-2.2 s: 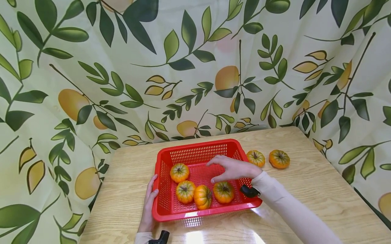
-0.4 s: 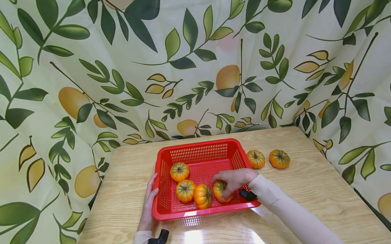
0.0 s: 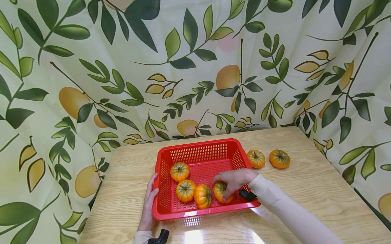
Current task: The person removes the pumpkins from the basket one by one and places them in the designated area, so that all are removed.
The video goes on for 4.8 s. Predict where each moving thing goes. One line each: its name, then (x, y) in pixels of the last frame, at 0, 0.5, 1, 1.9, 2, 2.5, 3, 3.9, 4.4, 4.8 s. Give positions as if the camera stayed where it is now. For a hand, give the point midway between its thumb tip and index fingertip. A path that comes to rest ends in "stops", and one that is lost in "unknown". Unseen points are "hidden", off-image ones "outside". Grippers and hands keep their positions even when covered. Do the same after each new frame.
small orange pumpkin: (224, 191) (220, 186) (218, 180) (215, 167) (215, 167) (219, 163) (228, 158) (241, 153) (249, 151) (255, 151)
right hand: (220, 196) (216, 189) (214, 181) (211, 167) (210, 167) (214, 163) (224, 157) (238, 151) (246, 149) (253, 148)

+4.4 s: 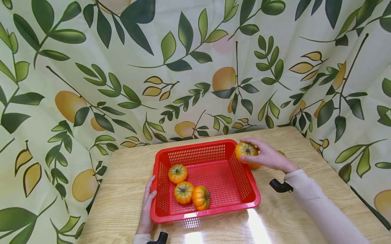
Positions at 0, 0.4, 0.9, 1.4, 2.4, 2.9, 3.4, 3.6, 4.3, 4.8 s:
small orange pumpkin: (246, 152) (252, 151) (259, 150) (265, 150) (278, 143) (283, 143) (289, 144) (291, 143) (297, 148) (298, 151)
right hand: (243, 150) (250, 148) (257, 147) (264, 146) (278, 139) (283, 137) (290, 138) (293, 138) (298, 142) (300, 144)

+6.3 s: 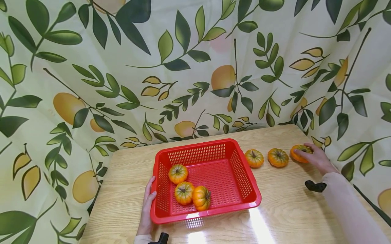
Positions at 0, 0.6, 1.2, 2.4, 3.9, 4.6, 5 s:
right hand: (307, 147) (307, 148) (307, 148) (300, 125) (253, 122) (233, 134) (223, 139)

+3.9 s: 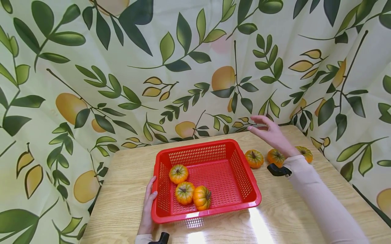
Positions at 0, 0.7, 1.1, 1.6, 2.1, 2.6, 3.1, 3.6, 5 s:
small orange pumpkin: (202, 198) (202, 198) (202, 198) (202, 198) (202, 198) (202, 198) (202, 198) (202, 198) (200, 188)
right hand: (253, 122) (233, 134) (224, 139) (214, 145) (204, 154) (194, 170) (193, 185) (196, 192) (198, 185)

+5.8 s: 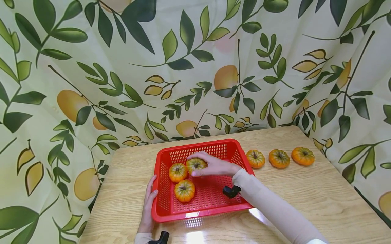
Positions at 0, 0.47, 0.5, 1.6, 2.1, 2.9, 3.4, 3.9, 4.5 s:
small orange pumpkin: (197, 167) (197, 165) (197, 165) (214, 158) (222, 157) (239, 156) (248, 159) (257, 163) (266, 166)
right hand: (191, 168) (192, 166) (192, 166) (208, 158) (216, 156) (232, 156) (241, 159) (250, 161) (260, 163)

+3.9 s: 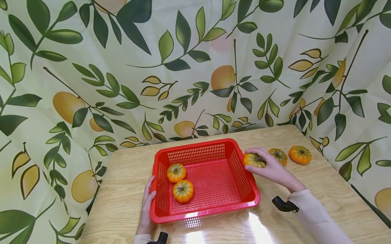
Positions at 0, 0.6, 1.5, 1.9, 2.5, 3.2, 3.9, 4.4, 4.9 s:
small orange pumpkin: (255, 162) (263, 165) (263, 174) (261, 175) (261, 180) (261, 180) (262, 181) stops
right hand: (248, 161) (257, 162) (258, 171) (256, 174) (255, 179) (255, 179) (256, 179) (257, 178) (257, 171)

